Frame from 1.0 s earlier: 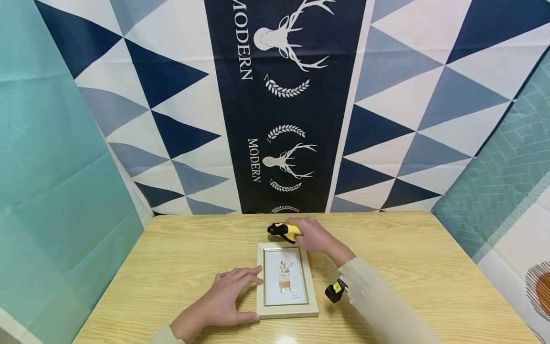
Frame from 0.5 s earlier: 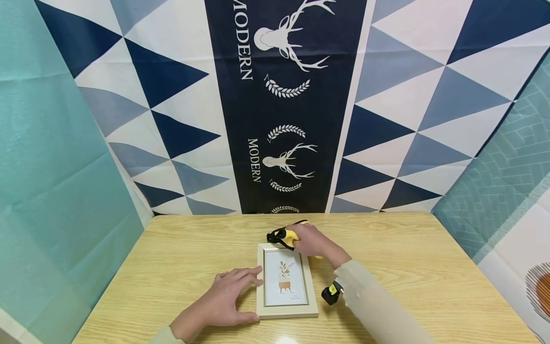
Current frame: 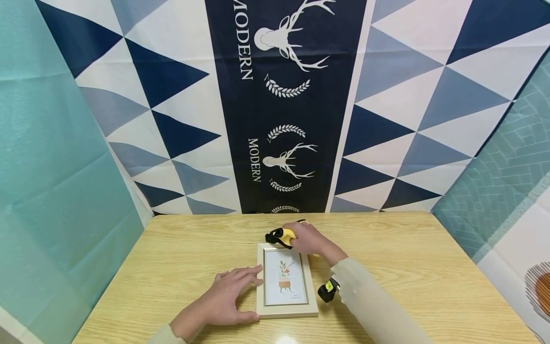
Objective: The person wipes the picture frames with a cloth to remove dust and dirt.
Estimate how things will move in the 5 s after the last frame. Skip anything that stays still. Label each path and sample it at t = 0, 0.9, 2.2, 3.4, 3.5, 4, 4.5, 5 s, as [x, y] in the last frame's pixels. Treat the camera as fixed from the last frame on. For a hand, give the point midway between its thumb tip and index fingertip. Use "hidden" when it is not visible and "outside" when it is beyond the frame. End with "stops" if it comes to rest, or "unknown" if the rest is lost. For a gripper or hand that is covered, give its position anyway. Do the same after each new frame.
yellow cloth with black trim: [286, 236] [266, 239] [289, 235] [266, 239] [266, 238] [270, 238] [287, 236] [285, 231]
right hand: [297, 241] [274, 243] [300, 238] [273, 241] [274, 242] [279, 242] [297, 240] [298, 234]

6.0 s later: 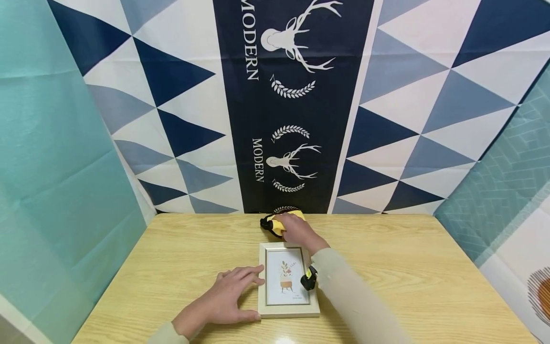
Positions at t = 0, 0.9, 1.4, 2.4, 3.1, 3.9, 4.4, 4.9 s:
left hand: [274, 299] [272, 289] [273, 260] [296, 233] [298, 234] [293, 235] [287, 225] [271, 222]
right hand: [286, 226] [287, 229] [299, 240] [318, 278] stops

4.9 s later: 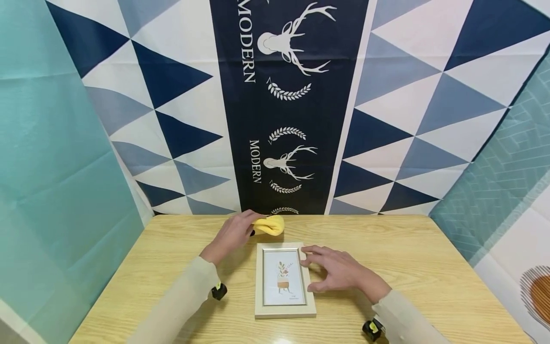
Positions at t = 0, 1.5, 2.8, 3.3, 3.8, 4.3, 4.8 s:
yellow cloth with black trim: [269, 226] [259, 245] [257, 281] [258, 279] [258, 270] [259, 252] [260, 246]
left hand: [268, 222] [264, 257] [262, 300] [264, 296] [262, 284] [264, 264] [264, 256]

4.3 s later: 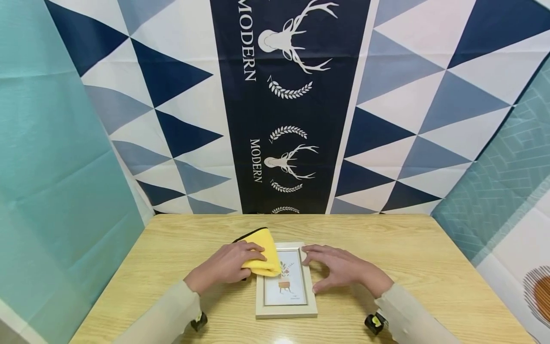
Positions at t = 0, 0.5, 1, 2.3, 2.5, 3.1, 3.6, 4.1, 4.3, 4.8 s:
yellow cloth with black trim: [260, 252] [260, 246] [260, 248] [259, 282] [260, 281] [261, 267] [261, 247] [262, 248] [262, 248] [253, 238]
left hand: [265, 264] [265, 256] [265, 261] [266, 300] [266, 298] [267, 280] [267, 258] [269, 261] [270, 261] [255, 240]

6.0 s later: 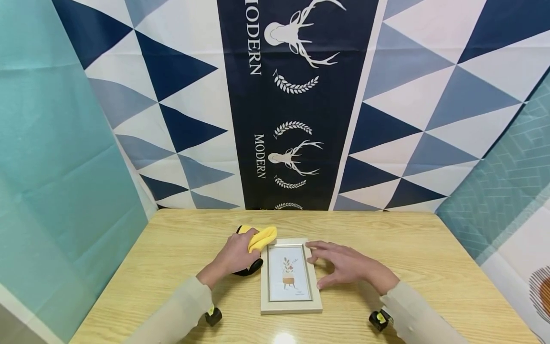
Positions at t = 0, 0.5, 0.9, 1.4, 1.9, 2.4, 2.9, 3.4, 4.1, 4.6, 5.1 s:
yellow cloth with black trim: [257, 244] [256, 253] [256, 264] [256, 281] [257, 281] [258, 270] [257, 249] [257, 249] [256, 265] [256, 279] [257, 277]
left hand: [268, 244] [268, 256] [267, 269] [268, 289] [268, 287] [270, 273] [269, 250] [269, 250] [268, 270] [266, 288] [267, 285]

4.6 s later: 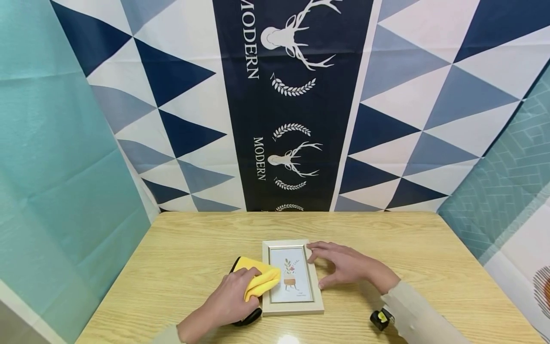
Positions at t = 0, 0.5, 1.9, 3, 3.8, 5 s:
yellow cloth with black trim: [257, 280] [258, 279] [258, 251] [256, 268] [264, 288] [295, 289]
left hand: [268, 289] [268, 286] [269, 252] [260, 274] [275, 307] [317, 311]

